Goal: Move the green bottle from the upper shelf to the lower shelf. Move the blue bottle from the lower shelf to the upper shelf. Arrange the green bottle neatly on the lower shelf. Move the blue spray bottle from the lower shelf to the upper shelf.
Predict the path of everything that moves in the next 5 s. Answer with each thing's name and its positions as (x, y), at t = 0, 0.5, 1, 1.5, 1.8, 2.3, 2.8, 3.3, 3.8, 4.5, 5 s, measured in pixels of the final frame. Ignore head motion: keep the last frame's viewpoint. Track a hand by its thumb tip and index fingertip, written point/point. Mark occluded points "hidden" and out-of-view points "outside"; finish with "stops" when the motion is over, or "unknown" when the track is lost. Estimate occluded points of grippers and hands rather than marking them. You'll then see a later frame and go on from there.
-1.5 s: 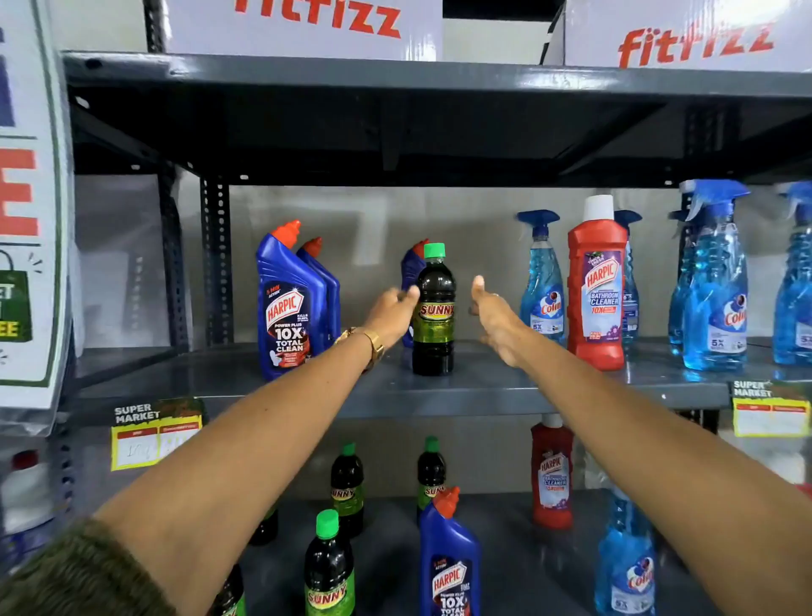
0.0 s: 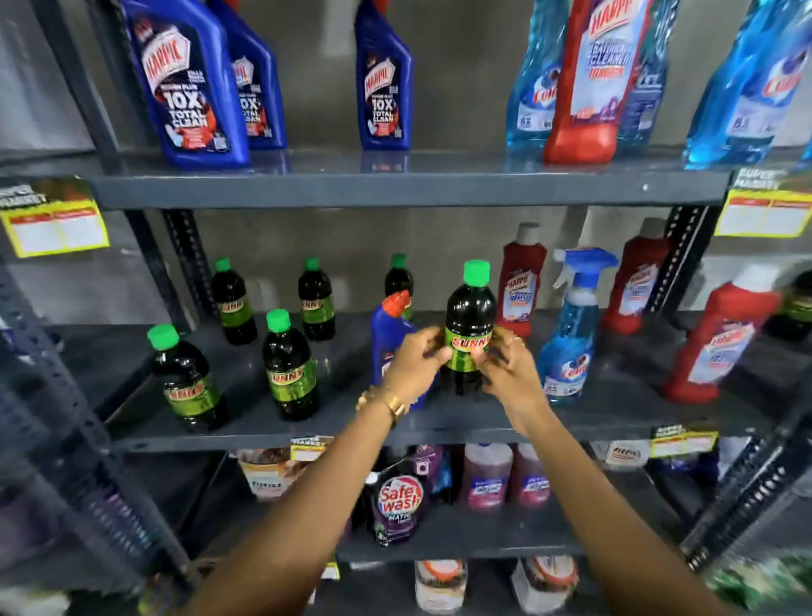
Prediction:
dark Sunny bottle with green cap: (469, 330) (470, 348) (461, 358) (461, 358) (461, 358) (461, 358) (461, 358) (461, 358) (402, 354) (404, 363) (404, 363)
blue Harpic toilet cleaner bottle: (392, 345) (392, 345) (400, 353) (394, 363) (385, 130) (391, 60) (390, 82) stops
left hand: (447, 357)/(453, 337) (451, 380)/(455, 361) (410, 391)/(383, 364) (386, 412)/(373, 383) (369, 209)/(358, 170) (380, 99)/(371, 74) (369, 108)/(324, 37) (438, 359)/(433, 338) (391, 368)/(399, 361) (515, 371)/(503, 349) (558, 387)/(549, 363)
right hand: (471, 352)/(476, 330) (467, 369)/(483, 349) (407, 383)/(426, 364) (413, 387)/(423, 369) (416, 162)/(424, 146) (409, 69)/(420, 64) (432, 84)/(459, 45) (481, 362)/(492, 344) (412, 372)/(416, 354) (567, 357)/(576, 355) (582, 373)/(584, 358)

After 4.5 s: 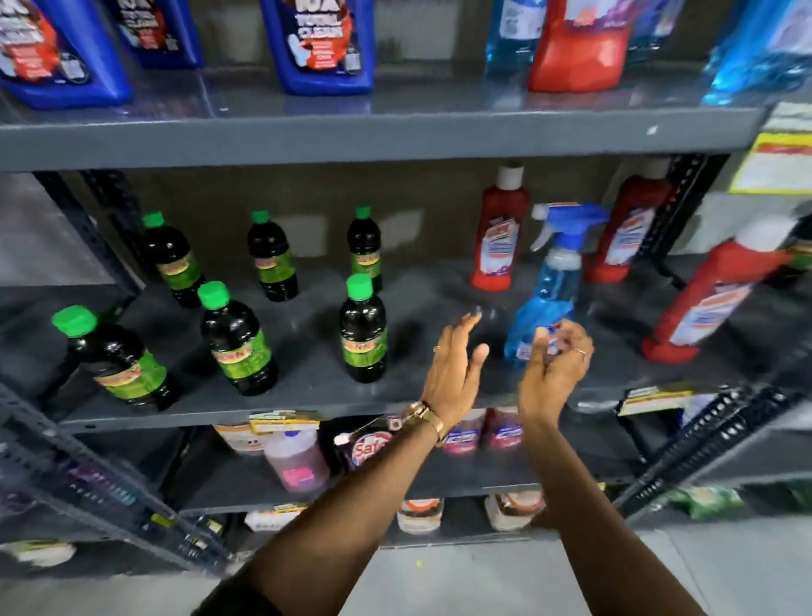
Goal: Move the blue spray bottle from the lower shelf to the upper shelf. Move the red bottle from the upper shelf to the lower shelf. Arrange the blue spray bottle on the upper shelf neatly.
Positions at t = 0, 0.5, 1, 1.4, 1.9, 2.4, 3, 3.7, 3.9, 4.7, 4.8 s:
blue Colin spray bottle: (548, 298) (550, 312) (673, 1) outside outside stops
red Harpic bathroom cleaner bottle: (586, 28) (586, 28) (586, 28) (586, 28) (586, 28) outside (652, 218) (543, 297) (549, 299) (583, 305) (583, 305)
left hand: (487, 345)/(476, 317) (535, 356)/(527, 329) (611, 128)/(602, 63) outside outside outside (612, 281)/(607, 254) (537, 326)/(528, 319) (543, 330)/(531, 322) (488, 17)/outside (467, 34)/outside
right hand: (545, 329)/(556, 324) (562, 342)/(565, 325) (733, 53)/(743, 21) outside outside outside (653, 279)/(645, 255) (558, 322)/(557, 309) (559, 327)/(560, 312) (560, 1)/outside (496, 33)/outside

